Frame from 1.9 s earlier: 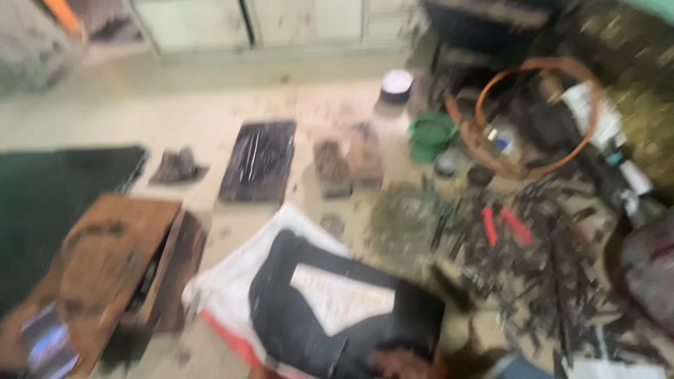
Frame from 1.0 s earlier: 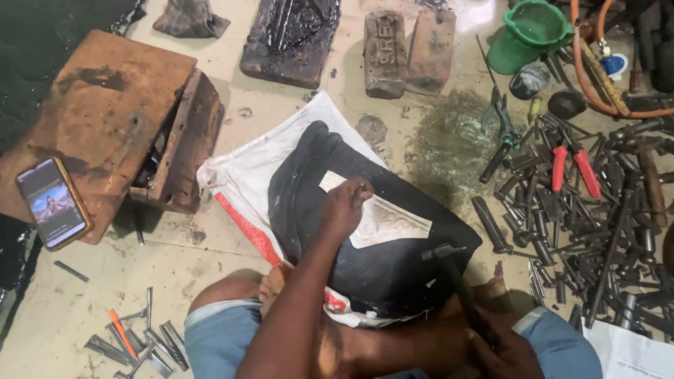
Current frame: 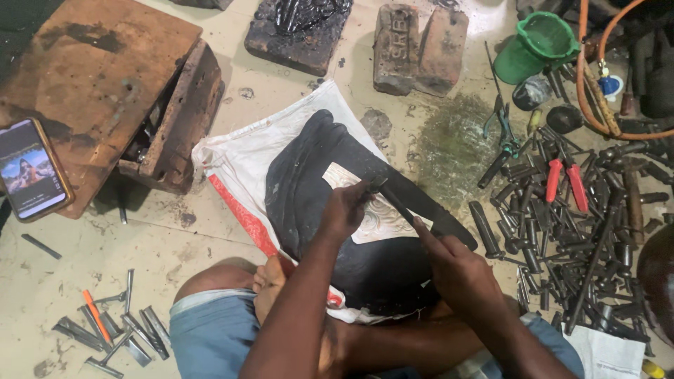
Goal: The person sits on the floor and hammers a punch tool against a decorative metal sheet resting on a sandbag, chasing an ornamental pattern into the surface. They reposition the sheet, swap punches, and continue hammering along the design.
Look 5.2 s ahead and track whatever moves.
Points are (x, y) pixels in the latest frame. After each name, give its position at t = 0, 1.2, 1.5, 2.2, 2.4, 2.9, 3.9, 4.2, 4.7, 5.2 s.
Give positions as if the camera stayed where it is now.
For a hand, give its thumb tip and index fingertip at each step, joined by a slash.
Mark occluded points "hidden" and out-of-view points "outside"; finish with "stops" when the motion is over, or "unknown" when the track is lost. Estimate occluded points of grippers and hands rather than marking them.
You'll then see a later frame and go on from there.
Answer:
dark metal hammer: (401, 210) (408, 210) (410, 209) (416, 212) (421, 208) (417, 213) (410, 217) stops
small steel punch: (369, 191) (375, 193) (377, 193) (380, 196) (382, 195) (377, 198) stops
left hand: (359, 202)/(373, 188) (377, 193)/(376, 185) (380, 193)/(381, 190) (380, 198)/(385, 193) (385, 198)/(383, 195) (376, 203)/(380, 196) (370, 205)/(374, 200) (374, 204)/(372, 203) stops
right hand: (437, 257)/(418, 224) (434, 254)/(420, 223) (434, 258)/(423, 223) (439, 260)/(430, 223) (443, 256)/(434, 222) (439, 255)/(430, 227) (437, 262)/(423, 229) stops

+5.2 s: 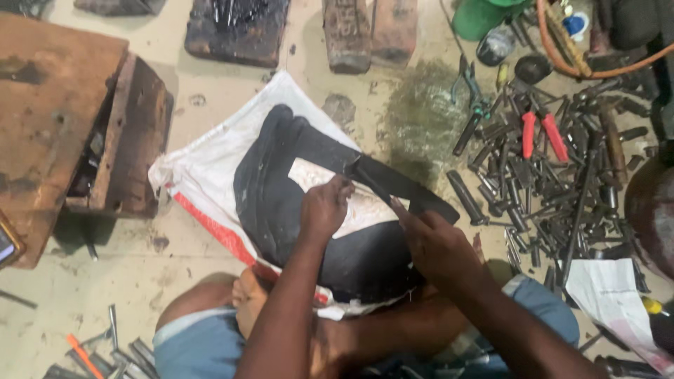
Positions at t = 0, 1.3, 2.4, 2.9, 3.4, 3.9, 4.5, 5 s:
dark metal hammer: (380, 192) (407, 209) (389, 206) (393, 206) (398, 208) (395, 209) (386, 212) (388, 212)
small steel punch: (347, 183) (355, 185) (360, 188) (361, 189) (359, 189) (357, 191) stops
left hand: (348, 188)/(347, 183) (350, 193)/(356, 182) (351, 196)/(362, 188) (353, 196)/(363, 190) (350, 198)/(361, 190) (351, 200)/(359, 191) (346, 202)/(353, 193) (345, 204)/(353, 193)
right hand: (409, 234)/(394, 203) (420, 248)/(418, 218) (414, 246)/(402, 218) (414, 241)/(405, 216) (417, 244)/(411, 215) (415, 243)/(408, 216) (406, 251)/(400, 224) (409, 251)/(403, 224)

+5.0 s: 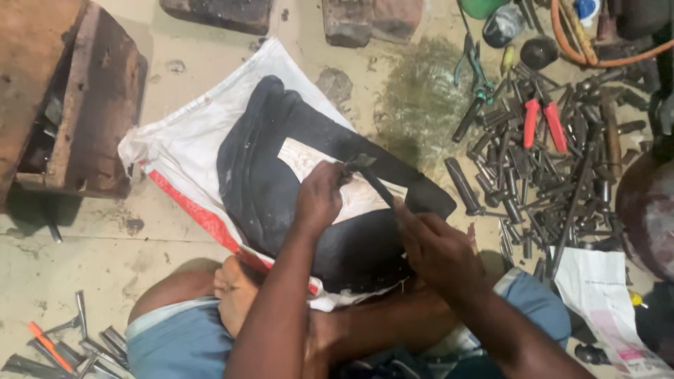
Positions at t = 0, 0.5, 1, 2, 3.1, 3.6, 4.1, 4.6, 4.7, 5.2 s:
dark metal hammer: (382, 189) (384, 192) (447, 196) (369, 187) (387, 179) (388, 182) (385, 180) (385, 183) (391, 181) (391, 182)
small steel punch: (347, 172) (345, 172) (314, 156) (340, 167) (346, 166) (347, 168) stops
left hand: (336, 181)/(346, 170) (335, 180)/(344, 171) (314, 164)/(319, 151) (332, 181)/(338, 160) (337, 177)/(345, 164) (343, 175)/(346, 166) (347, 174)/(346, 166) (350, 175)/(346, 166) stops
right hand: (402, 231)/(398, 203) (401, 231)/(398, 203) (444, 231)/(456, 202) (400, 227)/(382, 201) (407, 218)/(401, 195) stops

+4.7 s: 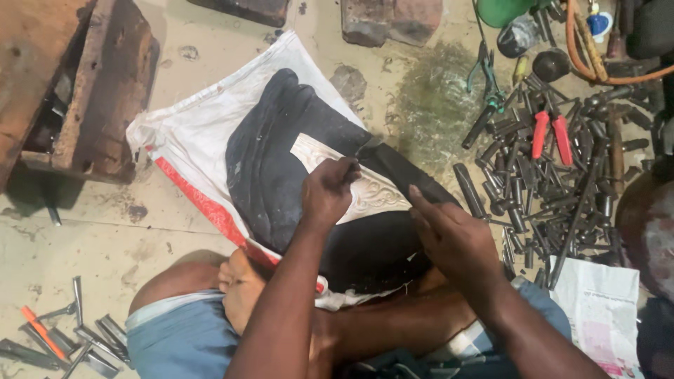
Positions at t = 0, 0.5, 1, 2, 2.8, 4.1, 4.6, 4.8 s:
dark metal hammer: (398, 179) (400, 180) (404, 181) (392, 197) (403, 192) (405, 196) (392, 199) (395, 197)
left hand: (355, 174)/(353, 161) (357, 175)/(354, 164) (362, 175)/(355, 167) (358, 180)/(367, 170) (356, 181)/(365, 173) (344, 182)/(357, 168) stops
right hand: (413, 221)/(409, 194) (413, 220)/(411, 195) (416, 220)/(416, 196) (421, 239)/(408, 214) (421, 234)/(415, 207) (418, 236)/(418, 209) (407, 237)/(403, 212) (412, 233)/(411, 209)

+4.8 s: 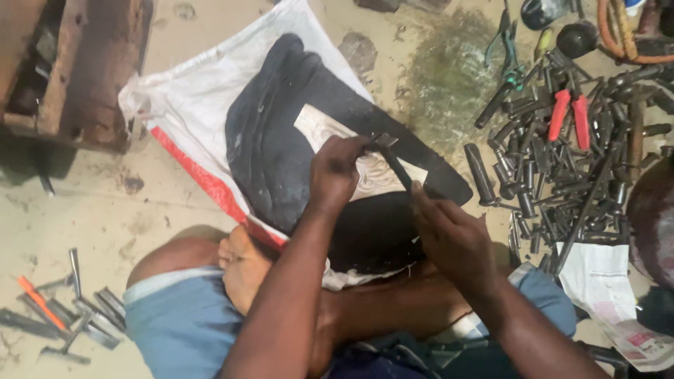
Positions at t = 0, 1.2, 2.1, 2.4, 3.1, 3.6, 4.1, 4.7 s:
dark metal hammer: (402, 173) (400, 172) (406, 172) (406, 173) (418, 176) (411, 175) (412, 179) (414, 182)

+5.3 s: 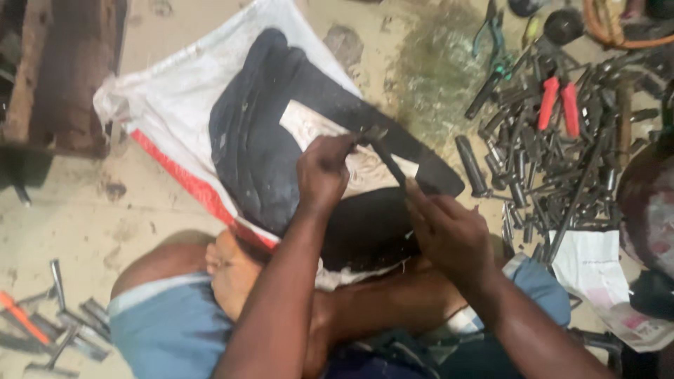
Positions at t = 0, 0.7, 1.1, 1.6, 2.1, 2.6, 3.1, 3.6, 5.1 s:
embossed silver sheet: (355, 161) (355, 161) (355, 161) (355, 161) (355, 161) (355, 161) (355, 161) (355, 161) (337, 136)
left hand: (338, 154)/(354, 136) (342, 152)/(352, 138) (342, 158)/(351, 139) (345, 154)/(356, 140) (345, 153)/(358, 135) (343, 150)/(354, 134) (349, 151)/(358, 138) (348, 153)/(359, 137) (258, 259)/(246, 248)
right hand: (409, 210)/(406, 184) (410, 209)/(407, 180) (413, 207)/(410, 180) (410, 212)/(409, 182) (409, 214)/(405, 187) (418, 208)/(421, 184) (412, 211)/(412, 182) (416, 211)/(413, 182) (390, 172)/(369, 146)

